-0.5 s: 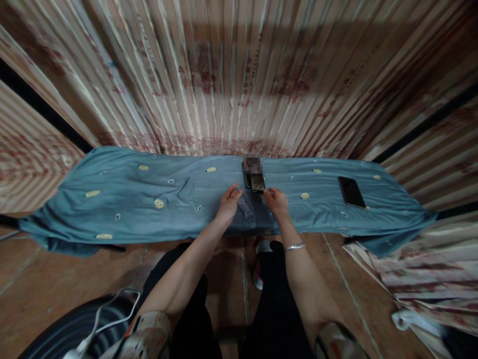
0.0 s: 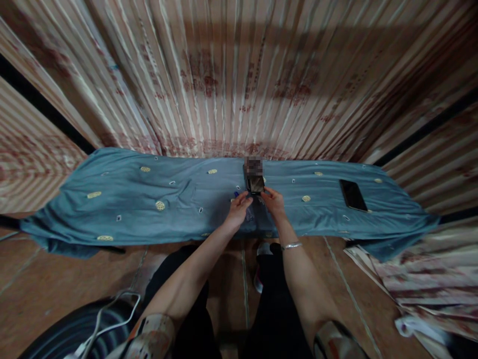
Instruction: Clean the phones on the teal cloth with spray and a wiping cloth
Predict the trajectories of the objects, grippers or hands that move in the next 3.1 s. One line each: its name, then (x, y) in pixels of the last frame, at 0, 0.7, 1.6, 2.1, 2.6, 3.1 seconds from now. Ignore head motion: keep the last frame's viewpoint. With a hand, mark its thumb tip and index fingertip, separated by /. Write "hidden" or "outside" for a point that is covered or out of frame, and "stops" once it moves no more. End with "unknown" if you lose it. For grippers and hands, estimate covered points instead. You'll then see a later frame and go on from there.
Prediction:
left hand: (254, 198)/(251, 193) (248, 198)/(246, 193) (260, 198)/(260, 190) (260, 197)/(259, 189) (233, 198)/(231, 190) (216, 200)/(214, 192)
right hand: (260, 193)/(260, 187) (263, 193)/(262, 191) (263, 191)/(261, 188) (263, 191)/(261, 188) (243, 194)/(241, 188) (212, 203)/(208, 195)

